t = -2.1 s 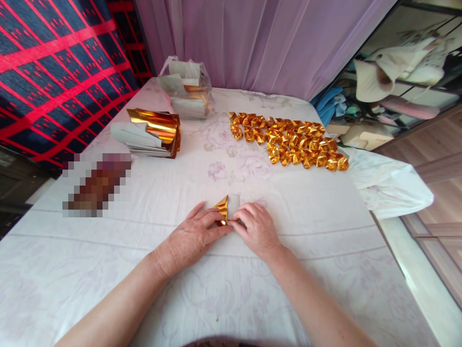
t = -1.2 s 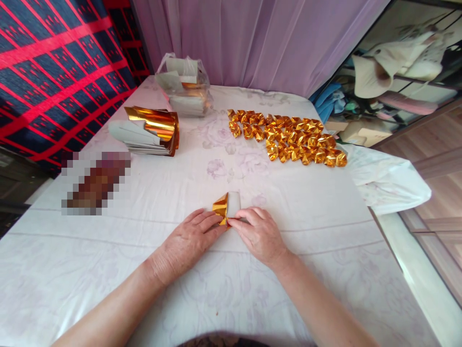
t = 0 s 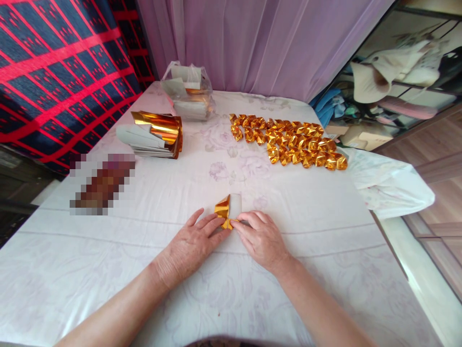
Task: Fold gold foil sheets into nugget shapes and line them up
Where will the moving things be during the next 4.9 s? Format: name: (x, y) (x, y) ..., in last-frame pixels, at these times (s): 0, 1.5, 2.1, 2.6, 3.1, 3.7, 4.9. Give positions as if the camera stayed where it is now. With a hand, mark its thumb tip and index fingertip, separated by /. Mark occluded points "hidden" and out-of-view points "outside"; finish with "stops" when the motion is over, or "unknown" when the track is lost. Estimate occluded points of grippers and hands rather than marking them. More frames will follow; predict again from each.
gold foil sheet: (228, 211) (229, 211) (228, 210) (238, 216) stops
left hand: (214, 239)/(229, 230) (216, 238)/(229, 232) (216, 238)/(228, 232) (217, 230)/(221, 228) (226, 230)/(225, 221) (219, 223)/(228, 223) (238, 228)/(233, 227)
right hand: (239, 228)/(229, 222) (249, 229)/(241, 217) (250, 228)/(241, 219) (259, 218)/(248, 206) (261, 226)/(247, 213) (248, 231)/(237, 228) (248, 228)/(246, 228)

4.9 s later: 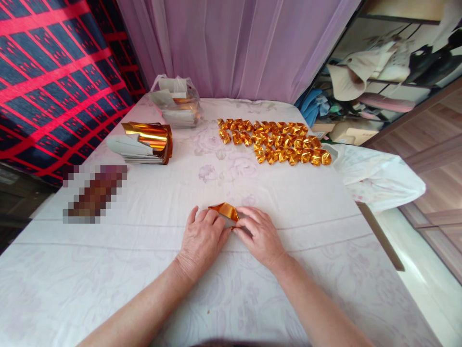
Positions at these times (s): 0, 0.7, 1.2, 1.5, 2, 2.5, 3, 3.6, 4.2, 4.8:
left hand: (227, 228)/(223, 227) (230, 227)/(224, 226) (229, 227)/(224, 224) (229, 226)/(224, 224) (229, 226)/(225, 222) (226, 227)/(222, 227) (224, 226)/(222, 227) (220, 228)/(221, 225) (199, 218)/(211, 214) (211, 216)/(215, 213)
right hand: (237, 227)/(236, 227) (244, 239)/(233, 229) (244, 238)/(233, 227) (243, 238)/(233, 227) (244, 237)/(233, 226) (244, 237)/(235, 228) (240, 239)/(232, 230) (239, 234)/(228, 226) (235, 230)/(230, 227) (235, 223)/(232, 219)

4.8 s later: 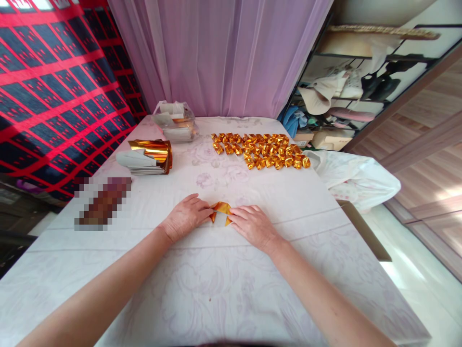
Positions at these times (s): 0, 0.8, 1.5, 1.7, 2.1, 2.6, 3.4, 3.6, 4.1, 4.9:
left hand: (209, 217)/(212, 215) (212, 215)/(214, 214) (215, 211)/(210, 215) (215, 210)/(210, 214) (215, 208)/(210, 214) (213, 209)/(211, 211) (213, 226)/(220, 210) (215, 229)/(220, 210) (214, 228)/(220, 209) (205, 223)/(214, 211)
right hand: (231, 223)/(228, 219) (232, 220)/(228, 218) (233, 210)/(232, 214) (232, 208)/(233, 213) (234, 208)/(233, 212) (235, 207)/(234, 212) (234, 207)/(230, 207) (227, 216)/(221, 207) (229, 227)/(226, 211) (227, 226)/(225, 208)

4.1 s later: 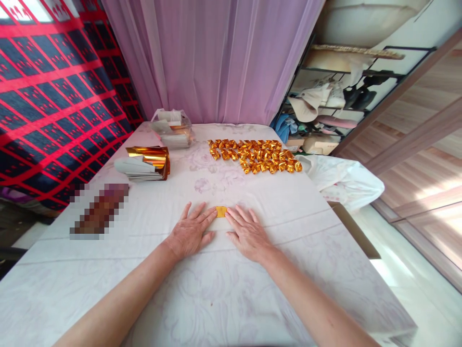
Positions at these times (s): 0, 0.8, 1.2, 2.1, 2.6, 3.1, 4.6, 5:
gold foil sheet: (221, 211) (219, 212) (218, 212) (219, 210) (223, 212) (221, 214) (220, 184) (222, 183)
left hand: (214, 233)/(219, 214) (204, 227)/(213, 216) (205, 227)/(212, 216) (204, 218)/(208, 217) (215, 225)/(219, 213) (210, 216)/(213, 215) (210, 187)/(211, 185) (211, 187)/(212, 184)
right hand: (228, 231)/(224, 215) (226, 230)/(224, 213) (226, 230)/(224, 211) (233, 230)/(229, 214) (232, 233)/(228, 215) (234, 229)/(229, 217) (230, 185)/(225, 182) (232, 185)/(228, 181)

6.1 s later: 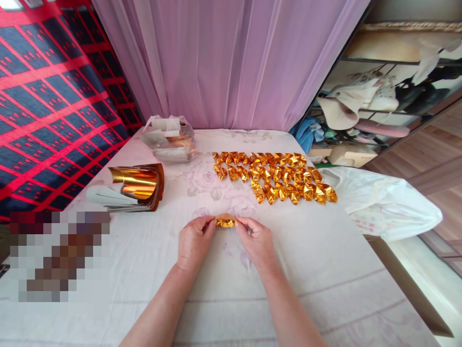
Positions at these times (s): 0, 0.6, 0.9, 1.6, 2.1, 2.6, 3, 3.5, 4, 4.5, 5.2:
gold foil sheet: (225, 221) (225, 224) (225, 225) (225, 224) (225, 224) (226, 224) (225, 223) (224, 216) (221, 213) (245, 197) (246, 193)
left hand: (212, 222)/(215, 220) (211, 223)/(214, 223) (212, 224)/(215, 223) (212, 224)/(216, 224) (213, 223)/(215, 224) (214, 223)/(215, 226) (213, 222)/(214, 225) (211, 219)/(213, 216) (210, 220)/(210, 205) (210, 219)/(211, 206) (209, 220)/(212, 209)
right hand: (237, 223)/(232, 221) (238, 224)/(233, 224) (238, 224)/(233, 226) (238, 225)/(234, 228) (238, 224)/(234, 225) (239, 223)/(235, 225) (238, 224)/(235, 223) (238, 226)/(237, 226) (234, 228)/(233, 227) (247, 211)/(247, 212) (247, 203)/(246, 205)

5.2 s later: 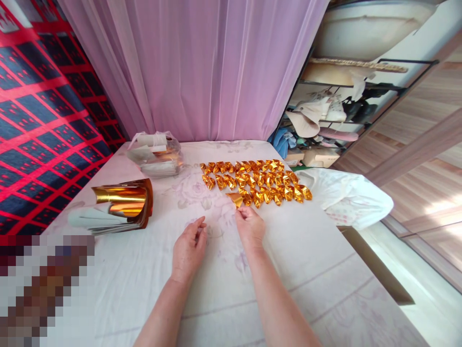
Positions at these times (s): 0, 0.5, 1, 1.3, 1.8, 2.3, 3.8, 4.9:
right hand: (238, 209)/(237, 211) (235, 211)/(237, 207) (229, 209)/(234, 198) (232, 206)/(236, 198) (234, 211)/(240, 203) (234, 211)/(239, 204) (232, 212)/(233, 206) (231, 214)/(228, 211)

